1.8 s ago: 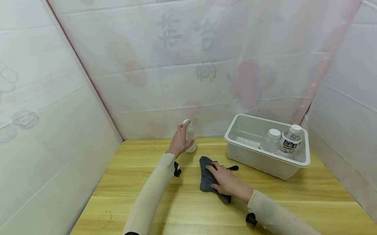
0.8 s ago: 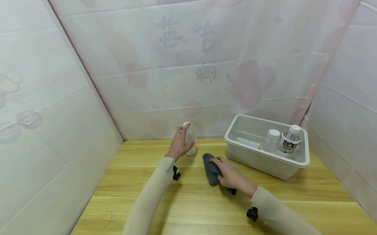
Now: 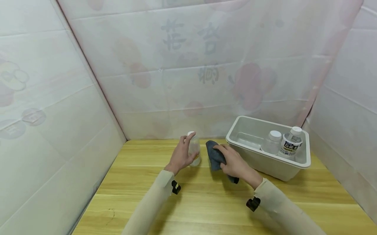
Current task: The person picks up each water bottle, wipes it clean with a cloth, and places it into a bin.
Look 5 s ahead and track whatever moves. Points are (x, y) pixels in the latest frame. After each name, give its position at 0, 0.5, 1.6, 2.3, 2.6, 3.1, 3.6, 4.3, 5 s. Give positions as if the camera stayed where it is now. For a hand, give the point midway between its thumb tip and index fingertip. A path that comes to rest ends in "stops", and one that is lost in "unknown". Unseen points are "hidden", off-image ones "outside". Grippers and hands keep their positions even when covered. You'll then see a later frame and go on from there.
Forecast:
clear plastic bottle with white cap and orange label: (194, 149) (197, 154) (203, 157) (203, 157) (203, 157) (201, 157) (200, 155) stops
dark gray cleaning cloth: (219, 160) (217, 154) (216, 152) (215, 156) (213, 157) (207, 158) stops
left hand: (202, 143) (206, 148) (212, 152) (212, 153) (212, 154) (209, 153) stops
right hand: (223, 155) (221, 149) (217, 145) (216, 145) (215, 143) (210, 144) (207, 146) stops

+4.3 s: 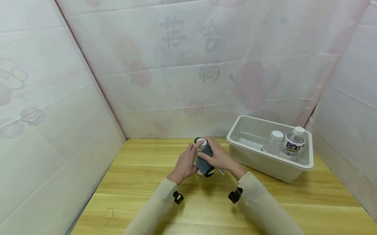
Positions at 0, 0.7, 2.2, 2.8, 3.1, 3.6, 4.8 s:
dark gray cleaning cloth: (205, 159) (205, 159) (207, 161) (209, 161) (210, 162) (212, 168) (212, 173)
right hand: (205, 147) (205, 147) (206, 149) (208, 149) (208, 149) (209, 154) (209, 160)

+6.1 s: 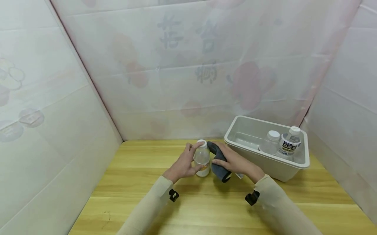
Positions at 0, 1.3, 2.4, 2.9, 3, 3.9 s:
dark gray cleaning cloth: (220, 163) (217, 157) (217, 161) (217, 161) (217, 162) (218, 171)
right hand: (217, 152) (212, 147) (210, 151) (210, 151) (211, 151) (212, 160)

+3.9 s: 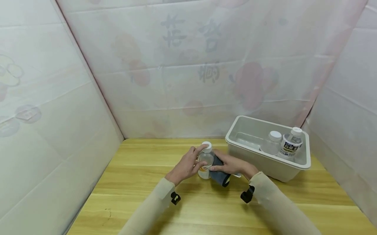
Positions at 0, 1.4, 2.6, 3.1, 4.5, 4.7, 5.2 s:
clear plastic bottle with white cap and orange label: (206, 161) (206, 161) (212, 164) stops
dark gray cleaning cloth: (219, 170) (228, 165) (230, 161) (225, 160) (224, 167) stops
left hand: (213, 155) (215, 156) (220, 159) stops
right hand: (213, 159) (223, 155) (224, 149) (219, 150) (217, 158) (216, 159) (218, 161)

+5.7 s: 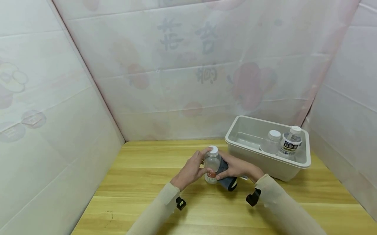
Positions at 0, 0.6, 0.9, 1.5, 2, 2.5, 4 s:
dark gray cleaning cloth: (226, 175) (226, 181) (231, 176) (237, 170) (236, 165) (231, 165) (230, 179)
right hand: (218, 165) (219, 172) (224, 169) (229, 161) (228, 157) (222, 159) (221, 170)

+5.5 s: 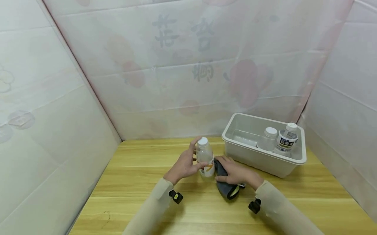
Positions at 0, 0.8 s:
clear plastic bottle with white cap and orange label: (205, 157) (209, 146)
left hand: (210, 151) (215, 140)
right hand: (221, 167) (233, 157)

